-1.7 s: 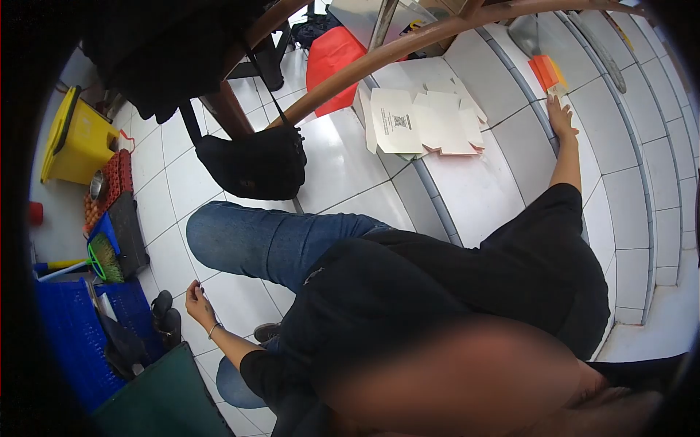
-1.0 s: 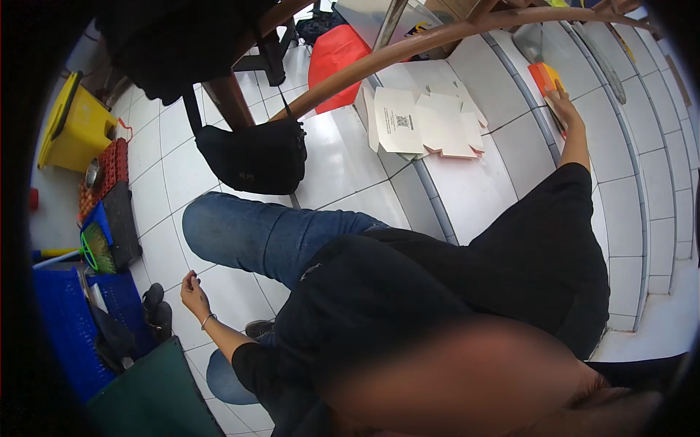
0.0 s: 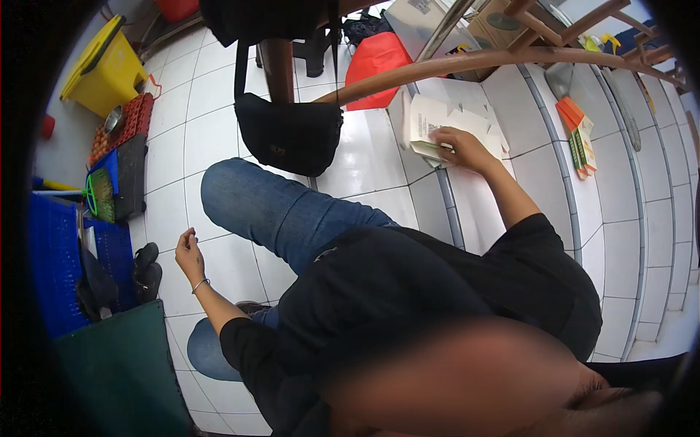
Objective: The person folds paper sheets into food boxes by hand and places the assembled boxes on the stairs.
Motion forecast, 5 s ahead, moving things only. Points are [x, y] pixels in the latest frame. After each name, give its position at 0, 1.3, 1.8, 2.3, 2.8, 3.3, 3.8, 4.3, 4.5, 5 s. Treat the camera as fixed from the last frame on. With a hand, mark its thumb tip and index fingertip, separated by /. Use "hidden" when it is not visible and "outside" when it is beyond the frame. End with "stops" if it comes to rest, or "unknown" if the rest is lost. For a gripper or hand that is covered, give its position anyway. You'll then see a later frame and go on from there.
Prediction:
printed paper food box sheet: [455, 131] [229, 202] [218, 211] [221, 207] [219, 210] [202, 220] [183, 250] [152, 210] [164, 152] [191, 161]
left hand: [190, 235]/[191, 229] [164, 227]/[183, 207] [197, 225]/[188, 228] [198, 225]/[193, 219] [194, 229]/[188, 221] [176, 257]/[172, 224] [184, 282]/[161, 253] [146, 298]/[126, 249] [196, 229]/[196, 222] [233, 199]/[231, 210]
right hand: [443, 149]/[440, 140] [212, 189]/[181, 187] [202, 207]/[185, 203] [199, 203]/[194, 198] [194, 213]/[190, 206] [192, 244]/[180, 232] [207, 293]/[175, 273] [207, 255]/[168, 264] [211, 188]/[200, 174] [246, 187]/[251, 185]

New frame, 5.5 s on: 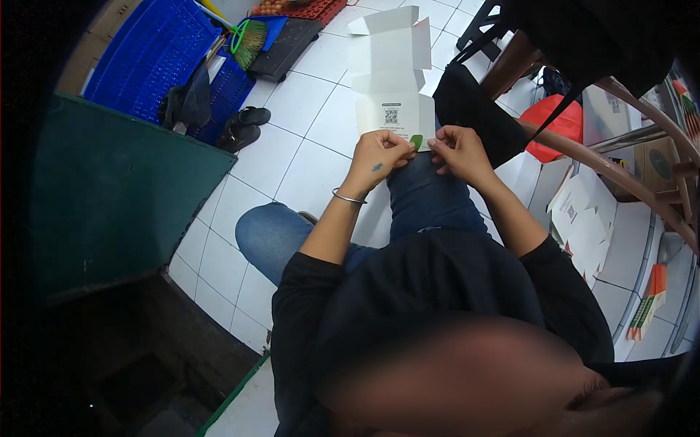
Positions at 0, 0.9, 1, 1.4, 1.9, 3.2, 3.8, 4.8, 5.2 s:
printed paper food box sheet: [390, 80] [384, 77] [386, 76] [383, 86] [384, 71] [377, 73] [432, 88] [394, 127] [392, 126]
left hand: [413, 144]/[408, 148] [409, 143]/[410, 140] [412, 144]/[412, 141] [418, 148]/[420, 151] [391, 124]/[388, 111] [355, 104]/[376, 123] [380, 109]/[382, 133] [425, 139]/[422, 135] [423, 137]/[422, 128]
right hand: [430, 142]/[432, 146] [418, 142]/[422, 146] [417, 144]/[421, 147] [417, 151]/[407, 140] [434, 122]/[413, 123] [415, 138]/[406, 148] [464, 104]/[445, 112] [444, 133]/[439, 127] [436, 136]/[435, 130]

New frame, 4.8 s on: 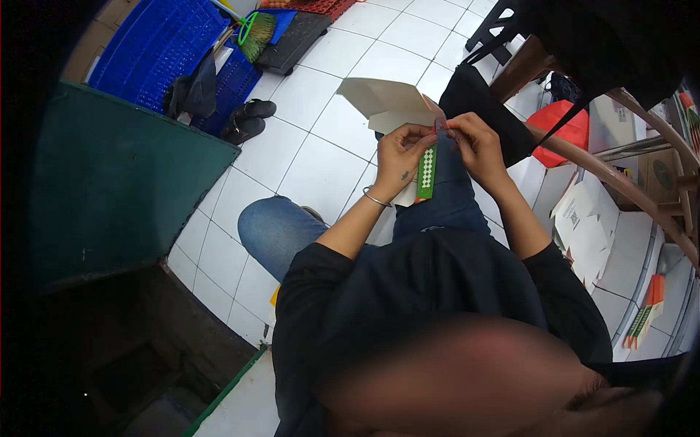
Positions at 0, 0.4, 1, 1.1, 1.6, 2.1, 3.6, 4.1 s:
printed paper food box sheet: [402, 126] [401, 125] [414, 134] [419, 136] [431, 134] [426, 139] [422, 135] [419, 109]
left hand: [434, 139]/[431, 135] [432, 137]/[431, 128] [426, 134]/[425, 117] [416, 125]/[415, 110] [408, 117]/[402, 111] [428, 130]/[419, 125] [413, 118]/[416, 92] [425, 155]/[447, 124]
right hand: [453, 134]/[448, 127] [445, 136]/[443, 130] [435, 132]/[429, 96] [438, 131]/[426, 97] [459, 126]/[455, 107] [447, 123]/[447, 110] [423, 147]/[430, 96] [472, 105]/[458, 97]

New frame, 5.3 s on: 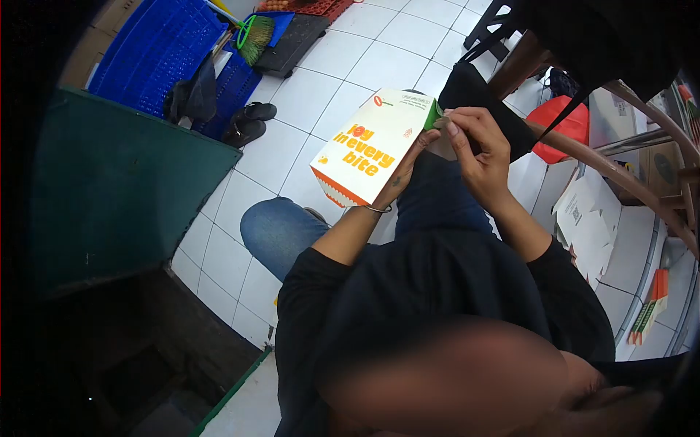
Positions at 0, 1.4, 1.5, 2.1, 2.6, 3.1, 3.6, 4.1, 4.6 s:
printed paper food box sheet: [381, 143] [373, 134] [372, 136] [397, 120] [390, 133] [392, 125] [387, 131] [403, 91] [472, 106]
left hand: [437, 137]/[427, 117] [415, 127]/[416, 118] [414, 132]/[412, 117] [441, 163]/[425, 137] [434, 159]/[424, 154] [430, 152]/[421, 145] [439, 145]/[437, 135] [398, 135]/[410, 129] [411, 122]/[426, 101]
right hand: [454, 127]/[447, 118] [421, 149]/[432, 121] [418, 152]/[430, 123] [436, 128]/[438, 129] [438, 139]/[441, 148] [434, 136]/[436, 143] [436, 132]/[426, 123] [468, 128]/[463, 99] [491, 149]/[479, 122]

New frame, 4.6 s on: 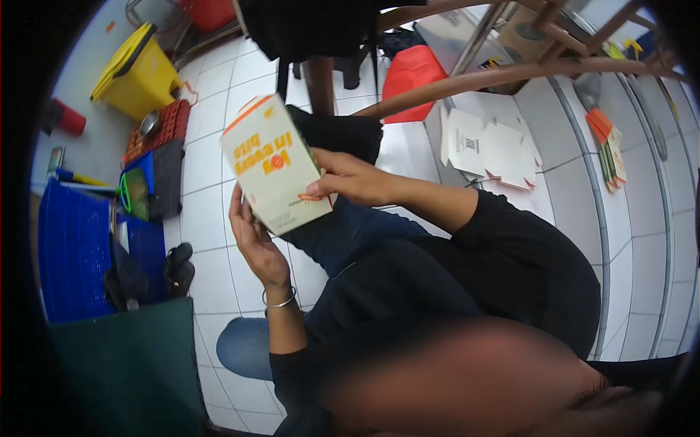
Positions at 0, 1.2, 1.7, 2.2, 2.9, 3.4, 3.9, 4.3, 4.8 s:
stack of folded orange, green and white food boxes: [607, 150] [607, 150] [607, 150] [607, 150] [607, 150] [607, 150] [607, 150] [610, 165] [594, 133]
printed paper food box sheet: [273, 164] [616, 64] [622, 139] [622, 135] [627, 136] [621, 150] [622, 163] [613, 157] [598, 127]
left hand: [238, 220]/[244, 188] [198, 237]/[195, 225] [203, 242]/[204, 231] [205, 240]/[208, 231] [209, 240]/[211, 233] stops
right hand: [308, 187]/[293, 168] [609, 89]/[604, 81] [621, 147]/[618, 151] [621, 139]/[618, 142] [630, 138]/[628, 140] [632, 156]/[628, 157] [626, 174]/[630, 190] [615, 166]/[621, 165] [588, 137]/[599, 139]

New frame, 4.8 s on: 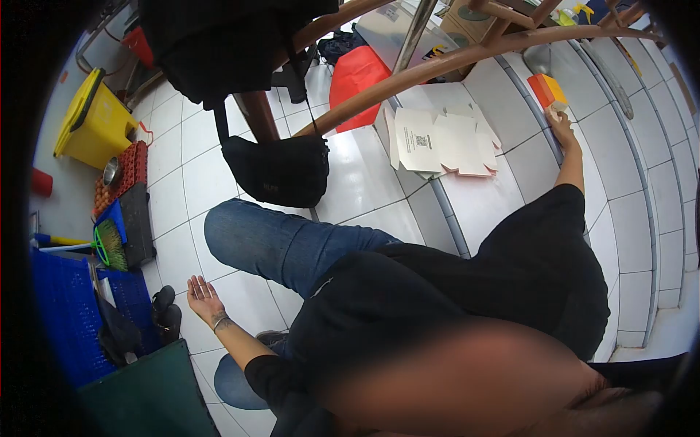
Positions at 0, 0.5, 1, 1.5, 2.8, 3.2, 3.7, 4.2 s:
stack of folded orange, green and white food boxes: [551, 106] [539, 95] [376, 186] [350, 203] [332, 218] stops
printed paper food box sheet: [555, 99] [543, 84] [384, 169] [351, 195] [331, 213] stops
printed paper food box sheet: [443, 143] [443, 143] [443, 143] [443, 143] [443, 143] [443, 143] [439, 147] [300, 179]
left hand: [187, 285]/[188, 278] [189, 284]/[190, 278] [186, 289]/[186, 280] [191, 286]/[190, 276] [194, 290]/[195, 283] [196, 286]/[197, 278] [192, 287]/[193, 276] [248, 242]/[236, 216]
right hand: [546, 111]/[558, 110] [540, 111]/[542, 92] [401, 185]/[392, 165] [378, 216]/[370, 200] [374, 215]/[374, 203] [423, 168]/[417, 143] [422, 149]/[419, 141] [323, 222]/[308, 211]

